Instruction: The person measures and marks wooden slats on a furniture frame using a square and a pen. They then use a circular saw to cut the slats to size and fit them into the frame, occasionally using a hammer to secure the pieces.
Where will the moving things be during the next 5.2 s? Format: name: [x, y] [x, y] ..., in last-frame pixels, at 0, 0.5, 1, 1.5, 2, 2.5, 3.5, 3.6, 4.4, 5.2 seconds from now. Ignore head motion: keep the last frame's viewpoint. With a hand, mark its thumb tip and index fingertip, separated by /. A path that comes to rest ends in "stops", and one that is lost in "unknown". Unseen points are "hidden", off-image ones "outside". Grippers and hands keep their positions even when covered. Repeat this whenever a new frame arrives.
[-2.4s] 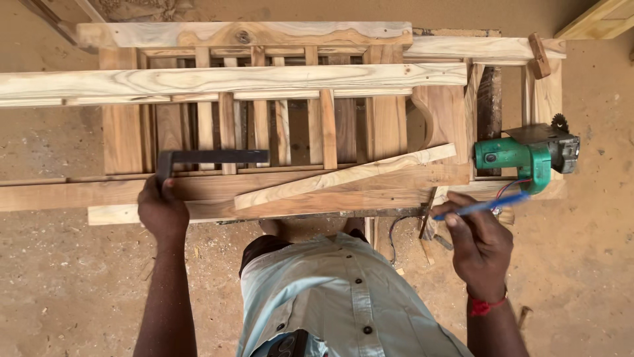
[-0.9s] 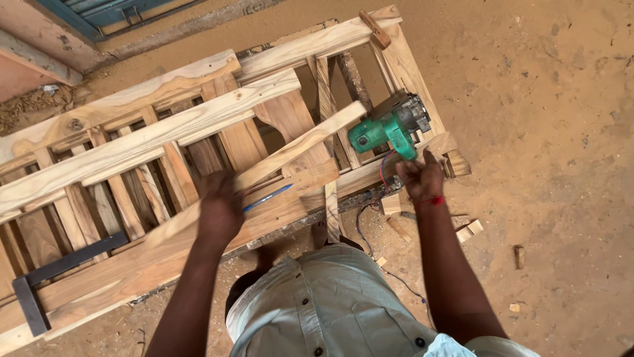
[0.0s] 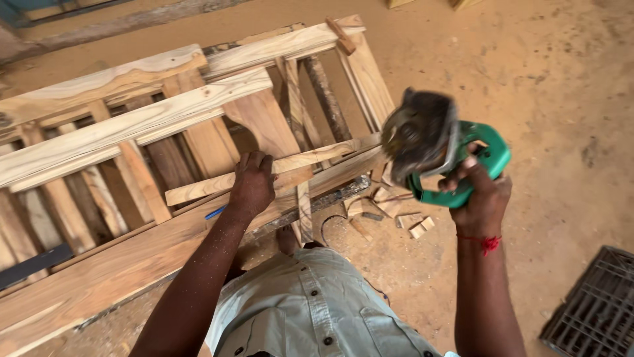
green circular saw: [443, 149] [354, 194] [327, 194] [318, 194] [322, 191] [321, 185] [310, 171] [310, 170] [403, 173] [410, 133]
long pale wooden slat: [275, 169] [257, 170] [259, 170] [262, 167] [264, 167] [265, 167] [255, 166] [253, 167] [228, 164] [228, 164]
short pale wooden slat: hidden hidden hidden hidden hidden hidden hidden hidden [328, 137] [276, 72]
left hand: [276, 178]/[272, 160] [283, 176]/[278, 159] [296, 173]/[292, 159] [298, 170]/[297, 158] [303, 170]/[301, 156] [305, 171]/[302, 155] [300, 170]/[296, 152] [299, 170]/[295, 153] [296, 159]/[287, 140] [260, 102]/[241, 104]
right hand: [472, 161]/[472, 149] [382, 200]/[387, 192] [375, 198]/[381, 192] [372, 198]/[378, 191] [378, 197]/[383, 189] [379, 191]/[385, 184] [371, 176]/[377, 170] [370, 175]/[376, 168] [447, 207]/[443, 206] [407, 164]/[400, 163]

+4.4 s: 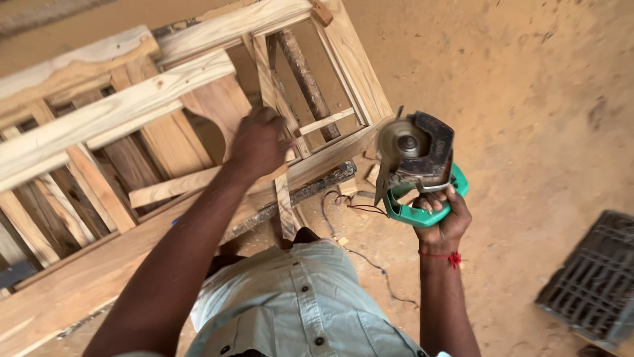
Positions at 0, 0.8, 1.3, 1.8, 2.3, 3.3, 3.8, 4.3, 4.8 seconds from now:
black metal try square: [12, 275] [12, 275] [12, 275] [12, 275] [12, 275] outside outside outside outside
green circular saw: [420, 167] [427, 116] [369, 91] [360, 91] [380, 91] stops
short pale wooden slat: [327, 121] [269, 56] [123, 169] [122, 185] [70, 237] [145, 238] [44, 234] [29, 235] [32, 234]
left hand: [295, 147]/[282, 125] [255, 91]/[232, 93] [156, 207]/[137, 190] [153, 217]/[135, 191] [63, 254]/[128, 213] outside outside outside outside
right hand: [453, 188]/[449, 188] [408, 143]/[402, 142] [370, 110]/[366, 109] [381, 107]/[366, 99] [391, 150]/[387, 152] [138, 235]/[135, 232] [24, 235]/[36, 217] [2, 241]/[32, 214] [5, 237]/[25, 229]

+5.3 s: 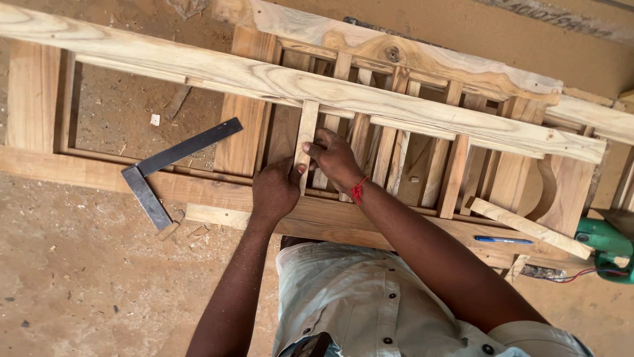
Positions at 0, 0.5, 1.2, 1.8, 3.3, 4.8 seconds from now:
blue pen: [503, 240] [503, 240] [503, 240] [503, 240] hidden [537, 217]
long pale wooden slat: [530, 228] [530, 228] [530, 228] [530, 228] [530, 228] [502, 236]
short pale wooden slat: [305, 147] [304, 147] [302, 161] [306, 157] [329, 133] [329, 133]
left hand: [303, 165]/[295, 165] [301, 163]/[294, 165] [297, 172]/[288, 175] [305, 172]/[291, 177] [198, 173]/[198, 175] [455, 269]/[448, 248]
right hand: [303, 144]/[305, 138] [304, 144]/[308, 143] [257, 102]/[260, 61] [314, 153]/[313, 150] [494, 242]/[498, 232] [552, 233]/[561, 219]

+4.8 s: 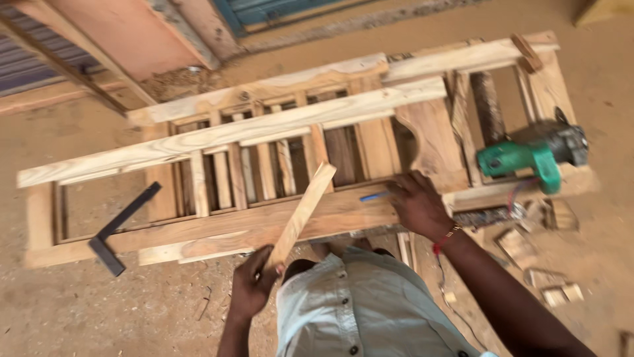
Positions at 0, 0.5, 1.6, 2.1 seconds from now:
black metal try square: [117, 220] [117, 220] [157, 236] [175, 225]
blue pen: [378, 196] [380, 198] [324, 227] [370, 243]
long pale wooden slat: [300, 218] [275, 252] [362, 219] [402, 239]
left hand: [280, 262]/[277, 246] [273, 302]/[264, 283] [143, 267]/[115, 260] [139, 255]/[129, 233]
right hand: [395, 206]/[388, 189] [399, 196]/[392, 187] [310, 222]/[315, 220] [355, 235]/[360, 229]

